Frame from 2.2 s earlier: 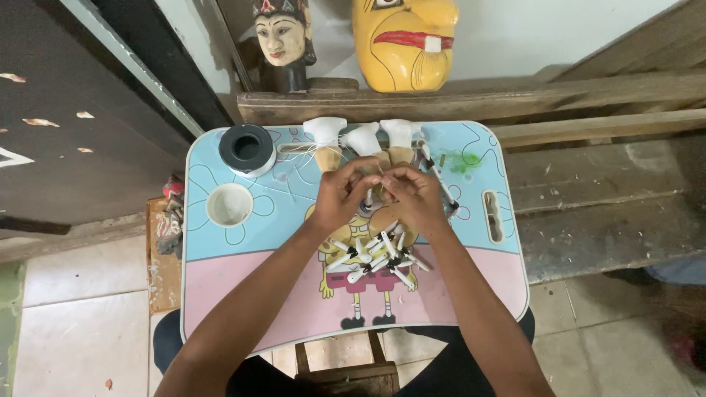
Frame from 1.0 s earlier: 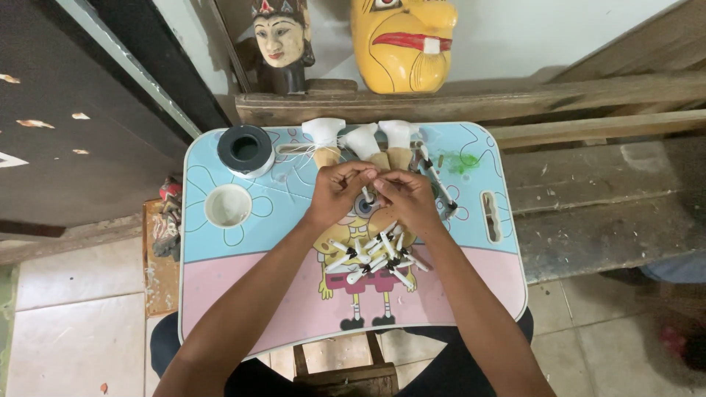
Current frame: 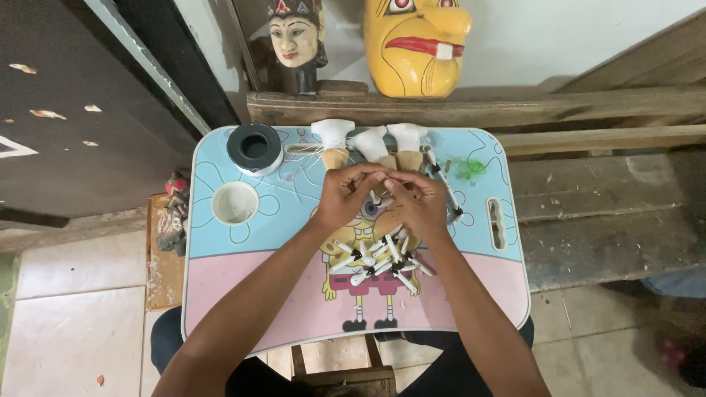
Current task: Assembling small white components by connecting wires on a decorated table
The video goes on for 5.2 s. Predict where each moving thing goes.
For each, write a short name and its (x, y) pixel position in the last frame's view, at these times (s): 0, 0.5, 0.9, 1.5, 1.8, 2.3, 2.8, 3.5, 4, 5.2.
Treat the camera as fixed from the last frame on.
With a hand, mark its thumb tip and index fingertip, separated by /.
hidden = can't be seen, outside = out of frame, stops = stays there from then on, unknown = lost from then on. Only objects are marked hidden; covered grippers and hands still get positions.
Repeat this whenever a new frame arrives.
left hand: (383, 178)/(387, 171) (378, 175)/(383, 169) (376, 175)/(381, 170) (371, 171)/(376, 165) (370, 170)/(375, 166) (379, 178)/(379, 173) stops
right hand: (383, 183)/(385, 173) (396, 176)/(392, 173) stops

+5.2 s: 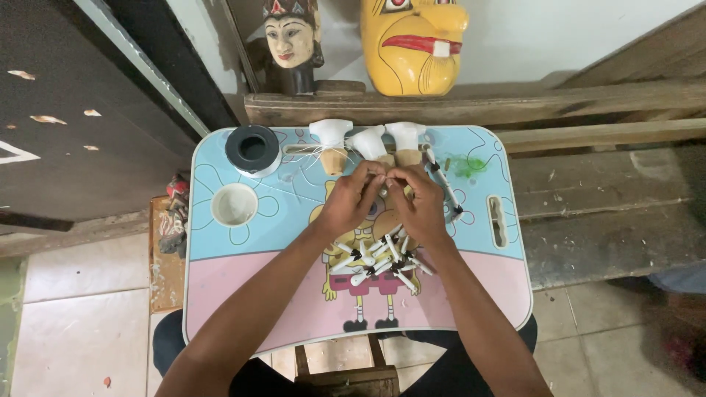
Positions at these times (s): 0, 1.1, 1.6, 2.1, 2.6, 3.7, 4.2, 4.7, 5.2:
white puppet upper-arm piece with black band: (383, 193) hidden hidden hidden hidden hidden (382, 188) (393, 179) (404, 169)
left hand: (382, 180)/(385, 175) (384, 183)/(389, 173) (381, 181)/(387, 173) (379, 179)/(381, 175) (375, 176)/(379, 173) (368, 170)/(372, 171) (375, 176)/(380, 160) (380, 178)/(387, 163) (375, 172)/(376, 170)
right hand: (392, 176)/(387, 175) (393, 179)/(390, 175) (390, 180)/(389, 175) (387, 183)/(384, 176) (391, 187)/(385, 177) (383, 191)/(375, 179) (407, 174)/(399, 174) (390, 181)/(406, 150) (404, 172)/(417, 151)

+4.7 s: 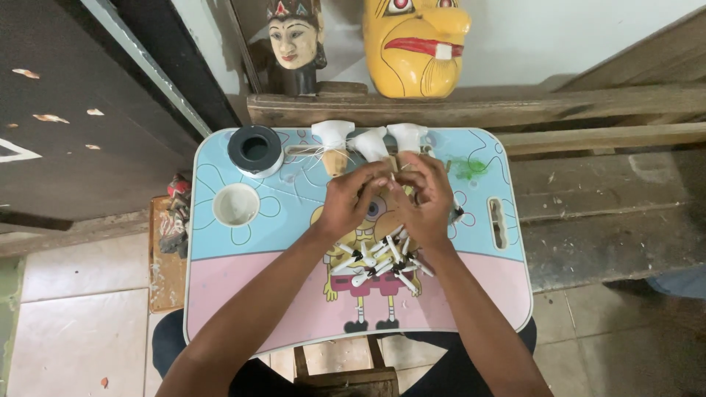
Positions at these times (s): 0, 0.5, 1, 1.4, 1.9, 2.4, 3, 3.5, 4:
thin white string: (393, 176) (396, 168) (400, 165) (397, 174) (389, 180) (394, 178) (389, 177) (391, 180) (380, 191)
white puppet upper-arm piece with black band: (394, 181) (405, 172) (428, 157) (411, 211) (397, 200) (404, 198) hidden hidden hidden
left hand: (382, 180)/(388, 165) (376, 173)/(378, 172) (369, 173)/(372, 173) (377, 176)/(379, 175) (389, 183)/(392, 180) (383, 177)/(387, 173) (385, 178)/(388, 177) (387, 179)/(392, 177) (375, 175)/(384, 172)
right hand: (391, 183)/(408, 153) (405, 174)/(419, 154) (428, 164)/(436, 147) (418, 184)/(401, 172) (390, 185)/(389, 176) (407, 172)/(404, 175) (393, 179)/(392, 176) (393, 179)/(392, 178) (388, 226)/(384, 220)

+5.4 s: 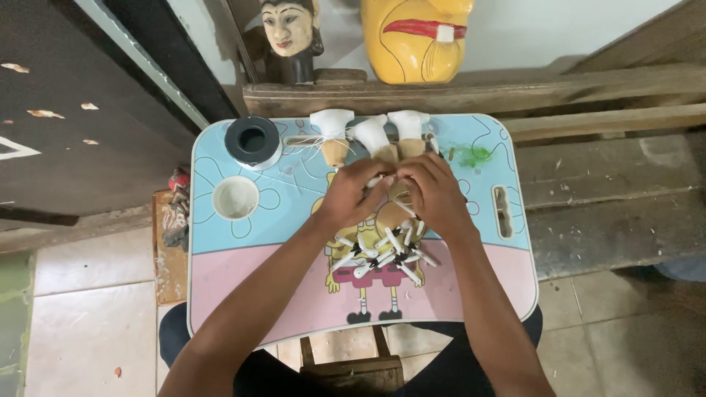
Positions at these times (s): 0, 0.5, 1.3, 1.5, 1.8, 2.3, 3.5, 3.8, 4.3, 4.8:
thin white string: (395, 180) (402, 164) (397, 163) (395, 165) (394, 165) (389, 168) (397, 169) stops
white puppet forearm piece with hand and black band: (373, 182) (382, 162) (382, 167) (382, 166) (368, 160) (370, 168) (385, 172) stops
left hand: (392, 180)/(396, 172) (377, 164)/(391, 150) (379, 172)/(388, 166) (379, 171)/(388, 165) (374, 167)/(383, 157) (386, 169)/(389, 171) (389, 179)/(386, 191) (389, 178)/(385, 195) (388, 175)/(380, 199) (386, 175)/(381, 192)
right hand: (401, 176)/(397, 177) (405, 163)/(402, 158) (397, 163)/(398, 161) (396, 163)/(398, 160) (395, 162)/(394, 161) (393, 167)/(391, 167) (401, 168)/(402, 166) stops

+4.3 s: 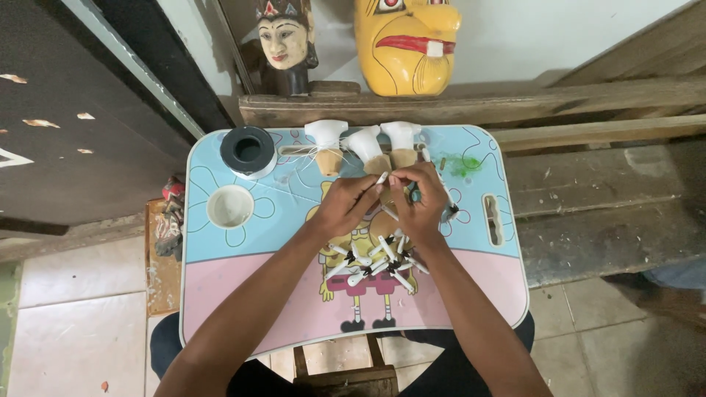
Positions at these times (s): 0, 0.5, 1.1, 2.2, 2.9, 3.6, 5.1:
thin white string: (389, 178) (389, 176) (390, 175) (411, 173) (390, 177) stops
white puppet upper-arm piece with black band: (390, 213) (390, 213) (390, 213) (400, 212) (389, 194) hidden (381, 200)
white puppet forearm piece with hand and black band: (379, 180) (379, 179) (375, 182) (383, 186) (364, 175) (389, 160) (387, 158)
left hand: (381, 184)/(373, 206) (379, 184)/(374, 200) (382, 184)/(387, 185) (387, 190)/(389, 180) (373, 178)/(363, 170) (383, 178)/(381, 166) (383, 180)/(383, 174)
right hand: (393, 174)/(393, 173) (392, 174)/(393, 175) (391, 174)/(391, 172) (437, 160)/(431, 159) (389, 179)/(387, 171) (387, 184)/(388, 176) (388, 177)/(387, 175)

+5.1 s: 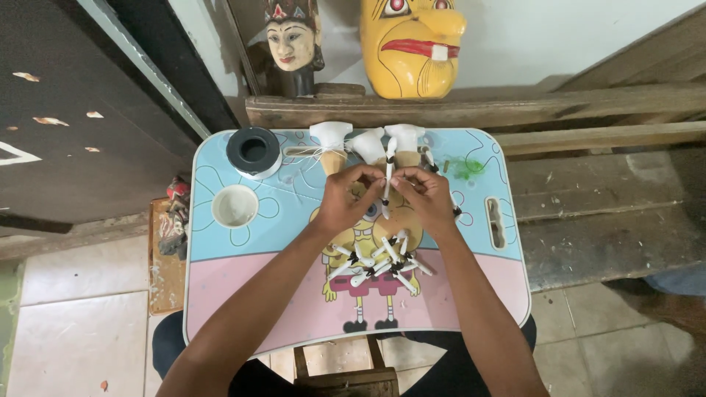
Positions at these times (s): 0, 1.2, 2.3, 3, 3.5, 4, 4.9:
white puppet upper-arm piece with black band: (385, 201) (379, 202) (372, 210) stops
white puppet forearm piece with hand and black band: (390, 160) (393, 161) (395, 162) (398, 165) (383, 160) (377, 158) (376, 159)
left hand: (386, 182)/(387, 175) (379, 184)/(379, 180) (387, 185)/(386, 180) (386, 184)/(390, 177) (380, 182)/(377, 158) (389, 184)/(392, 172) (381, 183)/(383, 178)

